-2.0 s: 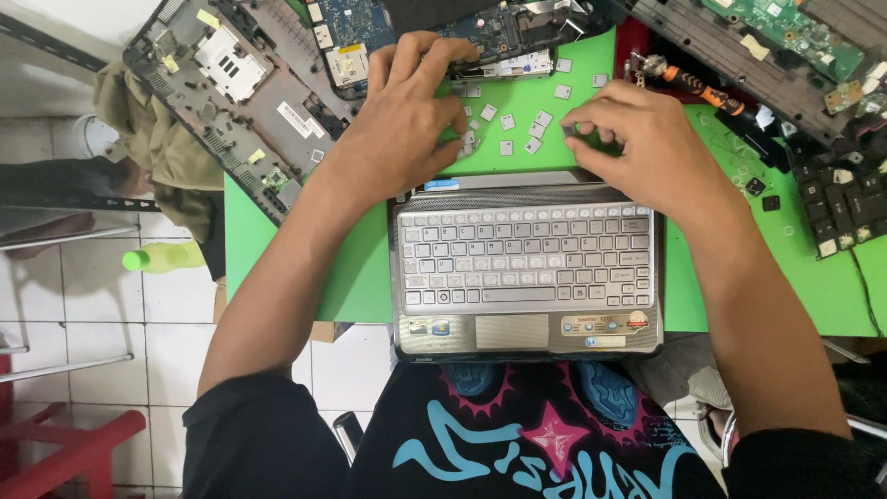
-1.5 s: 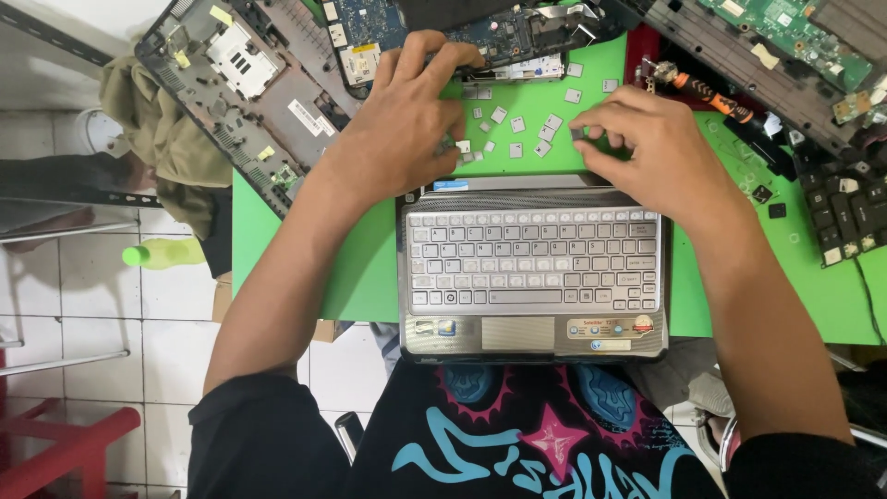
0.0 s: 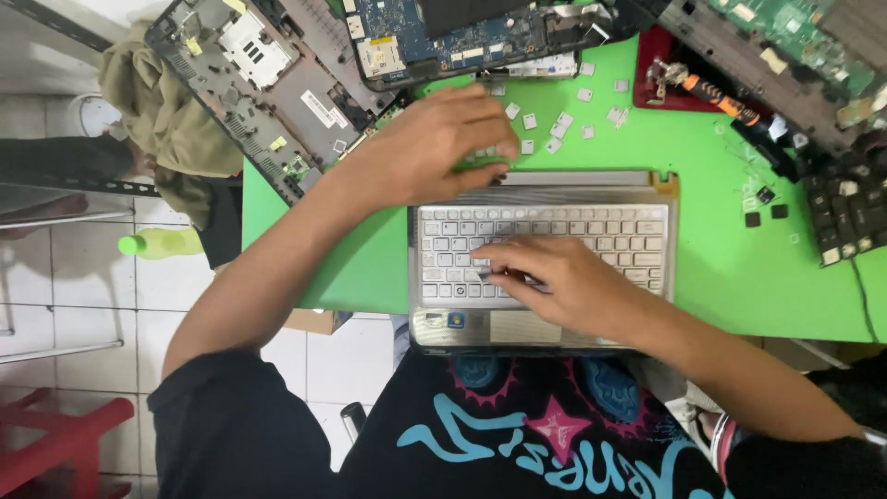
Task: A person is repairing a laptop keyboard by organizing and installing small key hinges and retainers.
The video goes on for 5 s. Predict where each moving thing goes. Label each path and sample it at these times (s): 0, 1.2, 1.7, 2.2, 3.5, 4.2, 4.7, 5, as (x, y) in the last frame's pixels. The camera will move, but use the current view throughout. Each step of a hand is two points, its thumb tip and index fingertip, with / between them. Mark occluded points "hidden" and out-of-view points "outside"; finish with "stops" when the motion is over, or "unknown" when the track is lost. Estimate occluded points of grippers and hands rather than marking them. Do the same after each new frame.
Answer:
small silver keycap: hidden hidden hidden hidden (552, 141) (495, 267) (497, 261) (496, 259)
left hand: (504, 169)/(511, 163) (471, 260)/(493, 212) (473, 263)/(492, 211) (477, 259)/(505, 209) (478, 262)/(515, 193) (480, 253)/(512, 193) (480, 248)/(512, 191) (480, 245)/(510, 192)
right hand: (491, 285)/(472, 255) (485, 284)/(490, 270) (488, 290)/(486, 271) (492, 288)/(494, 277) (569, 145)/(550, 140) (507, 285)/(498, 272) (505, 280)/(498, 266) (515, 283)/(501, 269)

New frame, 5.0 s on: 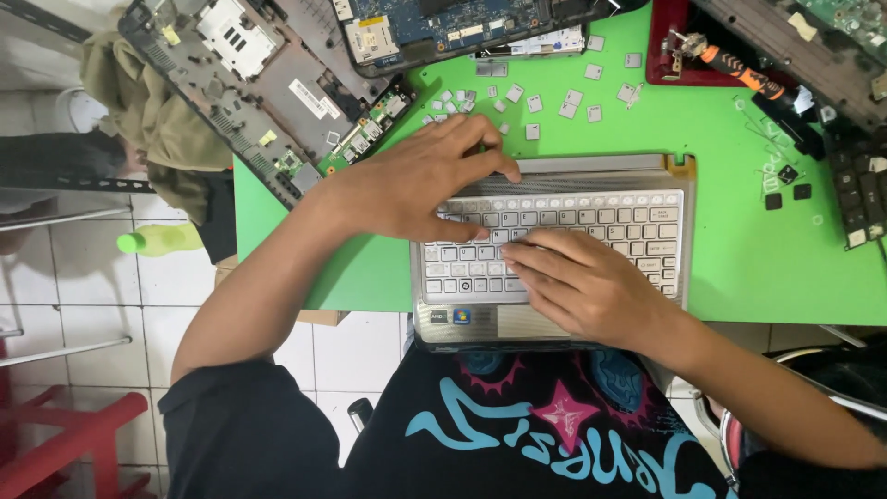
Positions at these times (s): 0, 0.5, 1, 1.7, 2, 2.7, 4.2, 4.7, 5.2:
small silver keycap: hidden hidden hidden hidden hidden (574, 109) (527, 240) (522, 238) hidden
left hand: (484, 238)/(515, 181) (484, 236)/(515, 181) (489, 233)/(517, 183) (498, 225)/(513, 175) (502, 209)/(511, 169) (504, 194)/(504, 160) (505, 193)/(493, 170) stops
right hand: (522, 277)/(507, 264) (514, 289)/(504, 265) (504, 281)/(502, 267) (523, 286)/(509, 264) (576, 201)/(555, 184) (572, 124)/(572, 114) (528, 278)/(532, 249) (536, 269)/(545, 251) (562, 216)/(552, 207)

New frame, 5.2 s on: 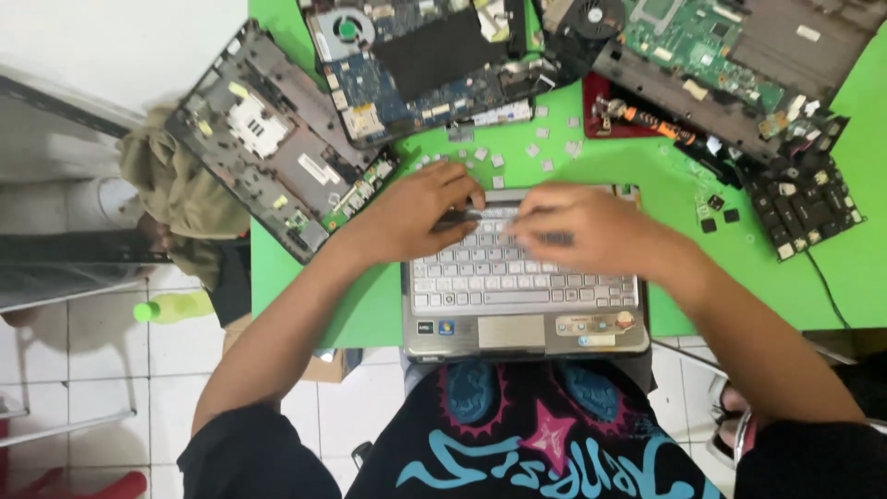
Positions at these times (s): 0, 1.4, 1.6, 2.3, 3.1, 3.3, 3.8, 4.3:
small silver keycap: hidden (522, 170) (523, 172) (505, 267) (511, 266) (510, 266) hidden hidden
left hand: (476, 229)/(467, 211) (472, 178)/(473, 164) (474, 180)/(474, 168) (483, 203)/(475, 195) (487, 202)/(477, 199) (488, 203)/(477, 198) (491, 204)/(480, 196) (478, 187)/(474, 178)
right hand: (525, 244)/(518, 239) (533, 178)/(528, 162) (530, 176)/(530, 168) (510, 272)/(505, 271) (521, 297)/(518, 271) (522, 297)/(521, 272) (513, 293)/(521, 278) (589, 152)/(577, 139)

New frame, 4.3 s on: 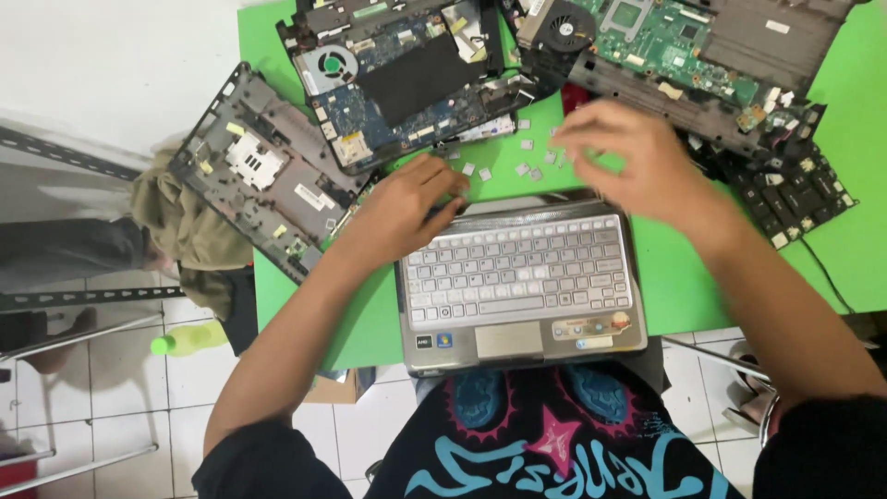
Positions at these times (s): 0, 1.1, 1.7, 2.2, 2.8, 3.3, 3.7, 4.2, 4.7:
small silver keycap: hidden hidden hidden hidden (527, 151) (536, 154) (553, 128) (533, 168) (528, 169)
left hand: (466, 202)/(462, 194) (429, 174)/(458, 157) (433, 167)/(445, 156) (451, 199)/(437, 131) (469, 189)/(444, 124) (461, 177)/(435, 121) (444, 173)/(450, 144) (455, 175)/(438, 169) (456, 176)/(449, 163)
right hand: (571, 160)/(558, 149) (565, 137)/(554, 134) (542, 168)/(529, 138) (542, 174)/(531, 160) (539, 176)/(530, 154) (546, 169)/(546, 161) (550, 167)/(551, 136) (538, 173)/(532, 168) (516, 194)/(505, 175)

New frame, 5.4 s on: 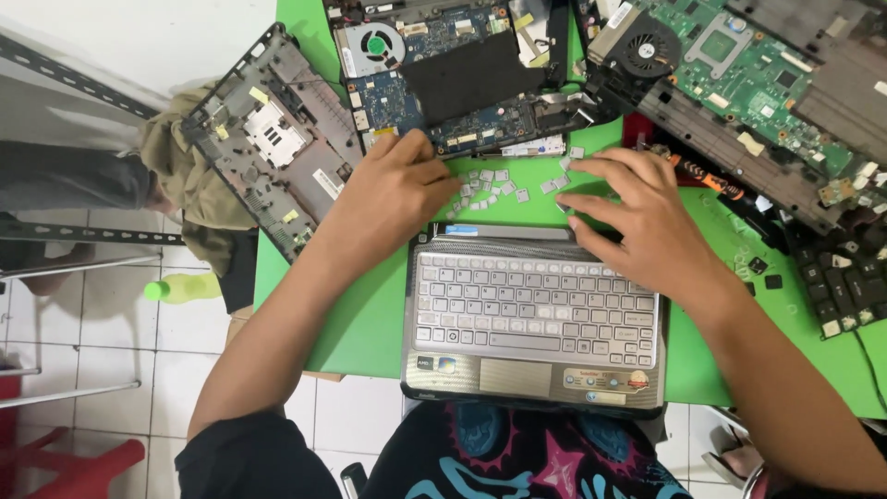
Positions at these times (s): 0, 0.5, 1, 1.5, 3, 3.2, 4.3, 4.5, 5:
small silver keycap: (563, 204) (561, 204) (561, 204) (562, 204) (582, 206) (582, 205) (584, 208) (580, 191) (581, 197)
left hand: (455, 189)/(441, 193) (459, 178)/(433, 200) (461, 189)/(451, 190) (456, 187)/(467, 180) (482, 217)/(501, 198) (470, 219)/(510, 198) (424, 196)/(465, 185) (433, 197)/(466, 188) (475, 209)/(466, 200)
right hand: (569, 220)/(557, 201) (568, 222)/(555, 199) (570, 227)/(557, 197) (571, 227)/(556, 197) (584, 206)/(577, 199) (583, 207)/(577, 199) (603, 206)/(586, 209) (605, 208)/(582, 193) (615, 198)/(598, 196)

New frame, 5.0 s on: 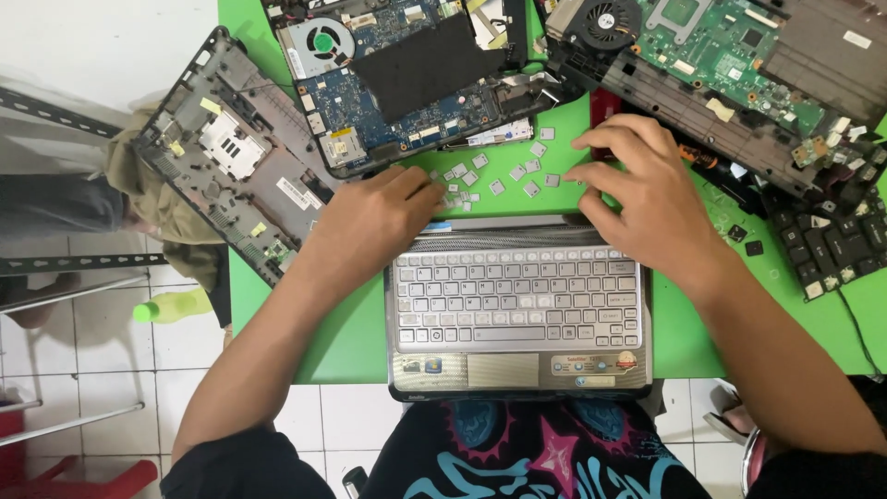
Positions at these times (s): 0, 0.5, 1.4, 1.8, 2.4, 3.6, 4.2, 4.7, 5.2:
silver laptop base with keyboard: (517, 308) (517, 308) (517, 308) (517, 308) (517, 308) (517, 308) (518, 310) (528, 322) (528, 343)
left hand: (444, 204)/(435, 194) (418, 195)/(436, 190) (391, 188)/(436, 154) (429, 200)/(452, 183) (426, 207)/(478, 182) (378, 200)/(378, 177) (403, 188)/(405, 173) (411, 176)/(407, 168) (425, 183)/(412, 171)
right hand: (586, 179)/(569, 178) (578, 184)/(559, 175) (578, 188)/(561, 175) (578, 185)/(551, 176) (534, 223)/(511, 175) (504, 244)/(493, 191) (492, 256)/(505, 216) (497, 277)/(531, 227) (495, 310)/(517, 265)

